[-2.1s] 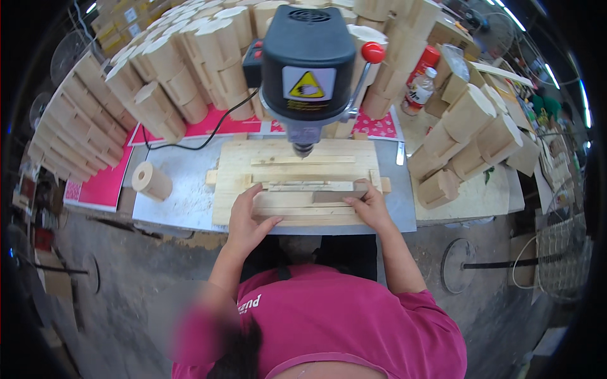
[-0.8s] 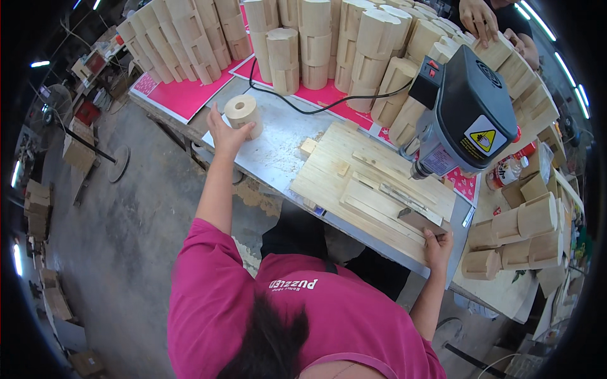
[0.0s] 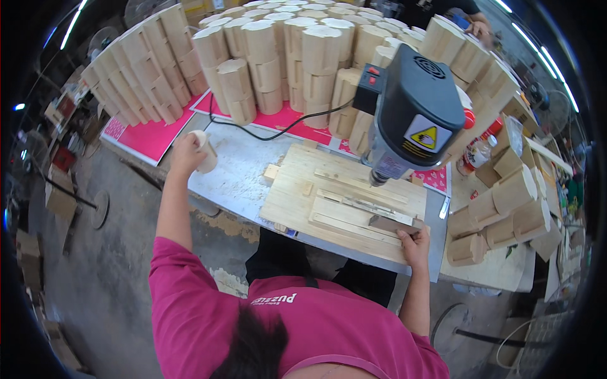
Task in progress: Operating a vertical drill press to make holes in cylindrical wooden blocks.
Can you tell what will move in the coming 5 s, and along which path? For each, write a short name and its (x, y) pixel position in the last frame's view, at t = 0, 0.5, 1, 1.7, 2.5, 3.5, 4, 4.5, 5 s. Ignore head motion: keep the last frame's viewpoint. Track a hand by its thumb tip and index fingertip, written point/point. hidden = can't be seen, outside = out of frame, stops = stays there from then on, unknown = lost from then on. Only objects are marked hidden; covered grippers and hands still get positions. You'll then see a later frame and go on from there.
wooden drilling jig with metal guide: (366, 217) (366, 221) (357, 217) (364, 226) (368, 228) (372, 204) (374, 203) (372, 204) (369, 204)
cylindrical wooden block with end hole: (235, 81) (237, 80) (229, 81) (307, 211) (337, 223) (347, 194) stops
drill press feed lever with red knob: (467, 121) (467, 121) (467, 121) (467, 121) (467, 121) (467, 121) (461, 137) (431, 196) (429, 196)
left hand: (202, 152)/(194, 145) (245, 90)/(219, 80) (231, 87)/(210, 83) (315, 204)/(319, 189) (323, 239)/(313, 209) (324, 211)/(325, 194) (325, 210)/(329, 192) (323, 211)/(327, 192) (323, 211)/(321, 198)
right hand: (399, 231)/(406, 221) (398, 233)/(406, 224) (388, 231)/(394, 221) (398, 234)/(403, 220) (394, 234)/(409, 222) (401, 216)/(412, 198) (460, 103)/(459, 115) (424, 203)/(423, 202) (418, 197)/(419, 199)

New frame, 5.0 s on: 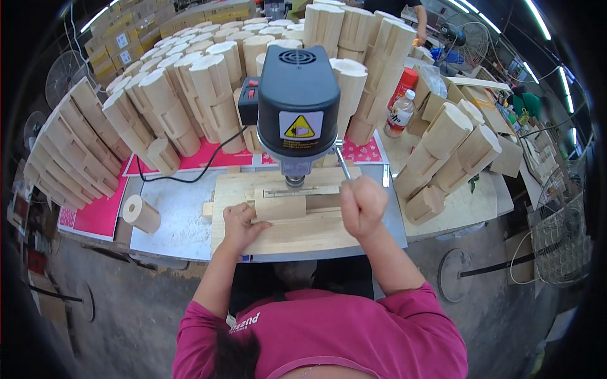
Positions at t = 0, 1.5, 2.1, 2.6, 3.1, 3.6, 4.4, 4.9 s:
wooden drilling jig with metal guide: (309, 203) (327, 199) (324, 201) (323, 206) (323, 203) (326, 202) (300, 242) (313, 246)
cylindrical wooden block with end hole: (281, 203) (300, 199) (299, 201) (294, 205) (295, 201) (298, 201) (206, 255) (230, 254)
drill press feed lever with red knob: (348, 176) (355, 104) (352, 96) stops
left hand: (269, 226)/(263, 214) (286, 222)/(278, 205) (287, 221)/(282, 205) (287, 228)/(281, 209) (285, 224)/(279, 206) (284, 220)/(280, 204) (181, 237)/(188, 250) (204, 238)/(207, 253)
right hand: (341, 180)/(343, 182) (343, 88)/(348, 91) (351, 196)/(351, 182) (323, 155)/(340, 128) (329, 147)/(340, 124) (356, 210)/(356, 187) (352, 233)/(352, 215) (362, 241)/(365, 220)

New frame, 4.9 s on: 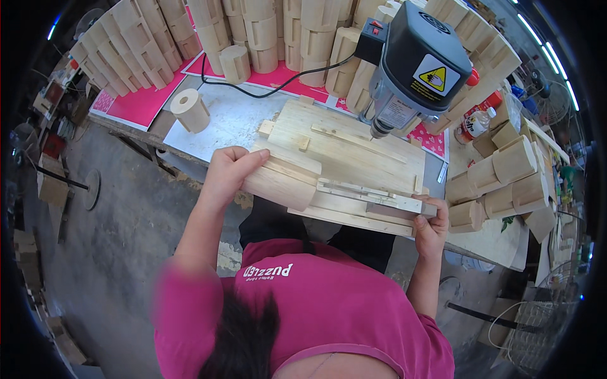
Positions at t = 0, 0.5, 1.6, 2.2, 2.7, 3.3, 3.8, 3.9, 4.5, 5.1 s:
wooden drilling jig with metal guide: (362, 205) (365, 203) (371, 161) (371, 163) (372, 164) (386, 169) (390, 164) (394, 166) (389, 155) (390, 163)
cylindrical wooden block with end hole: (281, 178) (297, 180) (348, 151) (346, 151) (348, 152) (365, 159) (370, 155) (375, 160) (371, 153) (370, 152)
drill press feed lever with red knob: (470, 80) (470, 80) (470, 80) (485, 91) (434, 153) (487, 98) (441, 145) (440, 159) (420, 154) (468, 80)
left hand: (260, 151)/(255, 169) (282, 159)/(275, 174) (325, 171)/(323, 144) (323, 168)/(327, 146) (325, 169)/(328, 149) (337, 173)/(338, 153) (344, 174)/(338, 157) (349, 177)/(346, 157) (347, 174)/(347, 149) (350, 169)/(347, 150)
right hand: (411, 220)/(421, 202) (420, 213)/(427, 196) (398, 169)/(408, 157) (481, 66)/(471, 65) (422, 164)/(420, 164) (469, 66)/(467, 79) (442, 153)/(435, 154) (434, 168)/(427, 165) (413, 163)/(408, 162) (452, 98)/(451, 89)

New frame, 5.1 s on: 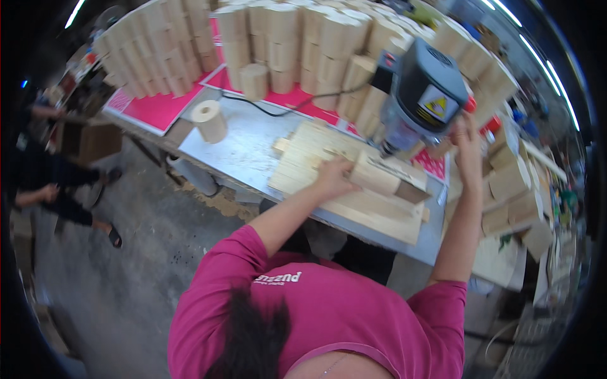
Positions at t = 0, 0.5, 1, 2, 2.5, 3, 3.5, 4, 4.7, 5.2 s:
wooden drilling jig with metal guide: (394, 184) (369, 225) (358, 218) (384, 190) (378, 182) (377, 184) (378, 184) (375, 185) (392, 190) (390, 189)
cylindrical wooden block with end hole: (376, 173) (315, 183) (279, 185) (366, 178) (357, 172) (355, 173) (354, 173) (352, 175) (371, 180) (370, 179)
drill press feed lever with red knob: (467, 107) (471, 108) (471, 108) (471, 108) (471, 108) (468, 115) (438, 169) (445, 161) (439, 168) (453, 164)
left hand: (357, 189)/(354, 171) (297, 187)/(295, 177) (264, 162)/(262, 175) (346, 197)/(343, 162) (334, 189)/(337, 165) (333, 186)/(335, 169) (331, 188)/(336, 168) (330, 190)/(331, 172) (347, 195)/(348, 175) (346, 194)/(351, 173)
right hand: (452, 124)/(451, 115) (409, 224)/(407, 221) (405, 233)/(408, 223) (404, 202)/(416, 193) (397, 189)/(408, 181) (476, 99)/(473, 97) (433, 177)/(429, 178) (442, 163)/(441, 167) (432, 176)/(431, 178) (445, 153)/(448, 150)

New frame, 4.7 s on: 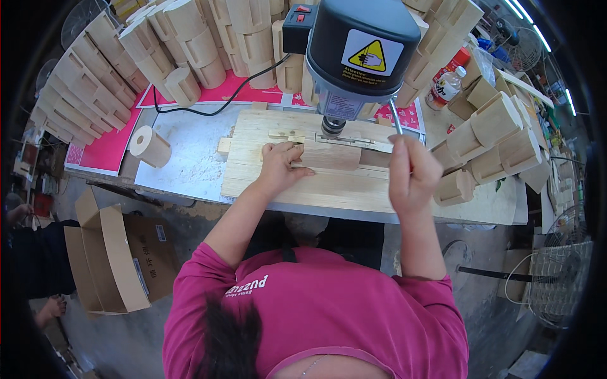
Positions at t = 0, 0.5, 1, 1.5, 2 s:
wooden drilling jig with metal guide: (358, 156) (355, 156) (358, 156) (337, 213) (333, 212)
cylindrical wooden block with end hole: (332, 152) (331, 151) (332, 151) (209, 172) (112, 142)
drill press feed lever with red knob: (399, 133) (418, 125) (424, 42) stops
left hand: (310, 176)/(304, 154) (308, 175)/(306, 150) (316, 174)/(307, 155) (178, 170)/(193, 161) (114, 138)/(101, 138)
right hand: (395, 142)/(394, 144) (406, 110)/(408, 105) (382, 141)/(386, 119) (378, 188)/(375, 185) (368, 187)/(368, 184)

